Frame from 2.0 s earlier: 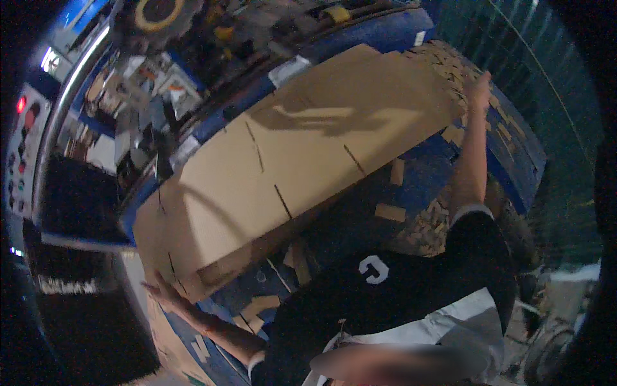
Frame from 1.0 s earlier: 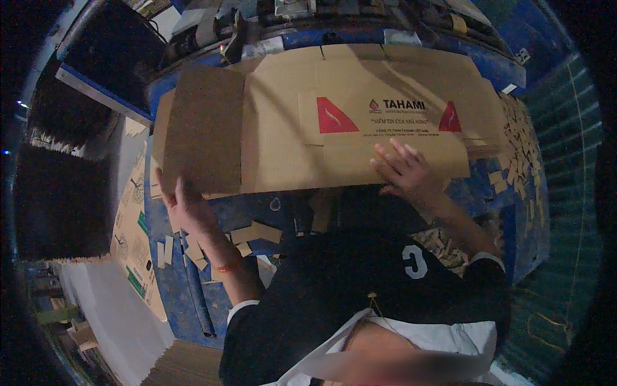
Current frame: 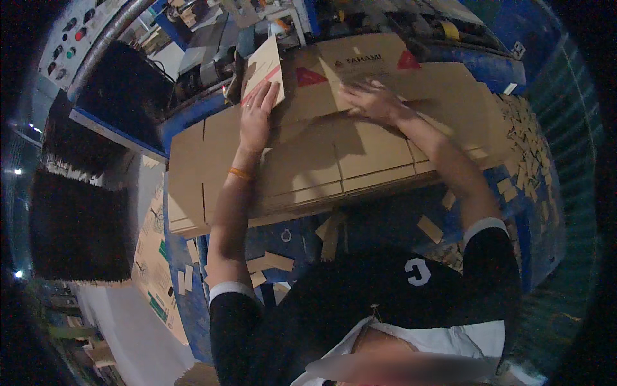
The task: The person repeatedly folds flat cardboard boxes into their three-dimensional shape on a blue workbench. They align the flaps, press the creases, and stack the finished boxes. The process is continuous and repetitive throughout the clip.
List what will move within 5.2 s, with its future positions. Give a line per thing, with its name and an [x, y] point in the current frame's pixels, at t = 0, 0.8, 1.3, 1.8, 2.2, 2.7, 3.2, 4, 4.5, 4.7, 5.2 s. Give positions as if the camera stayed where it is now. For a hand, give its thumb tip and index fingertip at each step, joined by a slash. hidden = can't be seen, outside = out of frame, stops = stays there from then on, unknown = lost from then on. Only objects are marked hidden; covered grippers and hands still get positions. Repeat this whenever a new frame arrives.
TAHAMI printed cardboard box blank: [323, 145] [351, 130] [337, 134] [353, 152] [341, 106] [329, 44] hidden hidden hidden hidden hidden
TAHAMI printed cardboard box blank: hidden hidden hidden [211, 170] [211, 170] [211, 170] [355, 128] [334, 155] [347, 153] [342, 120] [330, 56]
left hand: [274, 105]/[276, 81] [178, 190]/[163, 204] [169, 191]/[167, 186] [272, 213]/[291, 190] [256, 162]/[263, 132] [232, 124]/[196, 113] [187, 200]/[170, 207] [195, 215]/[187, 204] [277, 217]/[288, 193] [260, 181]/[270, 153] [267, 99]/[247, 70]
right hand: [352, 113]/[343, 91] [465, 142]/[487, 141] [494, 114]/[507, 110] [393, 208]/[381, 193] [380, 147]/[368, 130] [342, 77]/[347, 52] [454, 144]/[480, 138] [460, 179]/[471, 154] [390, 206]/[377, 189] [383, 166]/[373, 148] [352, 76]/[356, 58]

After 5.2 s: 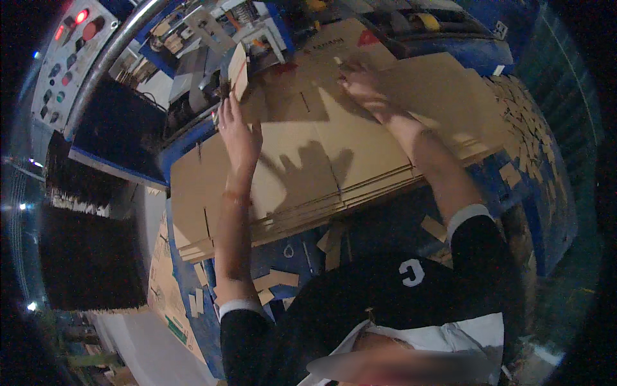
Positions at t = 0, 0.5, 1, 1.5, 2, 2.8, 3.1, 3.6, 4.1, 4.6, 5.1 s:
TAHAMI printed cardboard box blank: [323, 140] [335, 146] [325, 120] [351, 163] [336, 134] hidden hidden hidden hidden hidden hidden
TAHAMI printed cardboard box blank: hidden hidden [206, 194] [206, 194] [206, 194] [337, 146] [343, 143] [351, 131] [345, 131] [342, 161] [330, 162]
left hand: [256, 120]/[232, 96] [200, 212]/[177, 223] [150, 223]/[154, 214] [260, 230]/[254, 210] [259, 195]/[260, 167] [188, 220]/[175, 236] [179, 223]/[168, 233] [176, 236]/[164, 226] [165, 225]/[158, 222] [243, 228]/[240, 208] [278, 221]/[287, 198]
right hand: [337, 85]/[338, 66] [456, 141]/[475, 130] [471, 107]/[488, 102] [412, 214]/[395, 206] [387, 172]/[374, 160] [438, 113]/[462, 100] [462, 95]/[477, 87] [487, 80]/[499, 82] [483, 113]/[482, 109] [386, 204]/[375, 183] [367, 205]/[363, 177]

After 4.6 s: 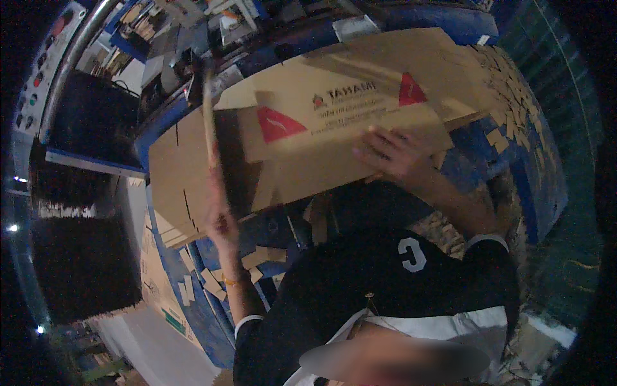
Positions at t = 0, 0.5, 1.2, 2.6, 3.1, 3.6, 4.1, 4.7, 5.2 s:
TAHAMI printed cardboard box blank: [323, 125] [310, 128] [299, 40] hidden hidden hidden hidden hidden hidden
TAHAMI printed cardboard box blank: [181, 174] [181, 174] [181, 174] [306, 133] [325, 122] [291, 49] hidden hidden hidden
TAHAMI printed cardboard box blank: hidden hidden hidden hidden [186, 176] [186, 176] [331, 98] [343, 98] [300, 101]
left hand: [224, 206]/[219, 184] [260, 195]/[267, 170] [246, 93]/[238, 65] [207, 206]/[201, 198] [263, 194]/[271, 168] [233, 105]/[228, 74] [193, 204]/[170, 202] [160, 221]/[145, 219] [152, 203]/[156, 195]
right hand: [373, 169]/[359, 147] [353, 171]/[346, 142] [309, 62]/[315, 35] [401, 157]/[403, 130] [363, 171]/[347, 159] [293, 85]/[283, 72] [438, 40]/[441, 36] [502, 92]/[506, 96] [492, 68]/[487, 66]

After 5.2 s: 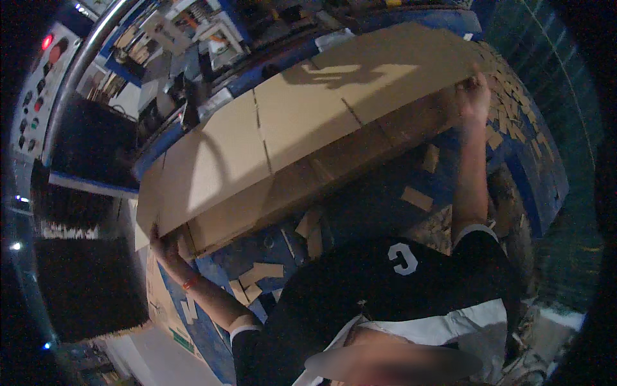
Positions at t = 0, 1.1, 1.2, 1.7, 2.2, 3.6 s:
TAHAMI printed cardboard box blank: [284, 121] [304, 146] [299, 136] [279, 78] [271, 27] hidden
TAHAMI printed cardboard box blank: [308, 179] [308, 179] [308, 179] [308, 179] [308, 179] [323, 146]
left hand: [154, 224]/[157, 216] [249, 218]/[250, 188] [244, 213]/[243, 183] [210, 130]/[204, 107] [175, 186]/[141, 199] [273, 217]/[277, 197]
right hand: [473, 66]/[469, 64] [330, 205]/[309, 198] [325, 194]/[305, 188] [339, 93]/[330, 81] [398, 82]/[402, 69] [365, 198]/[350, 193]

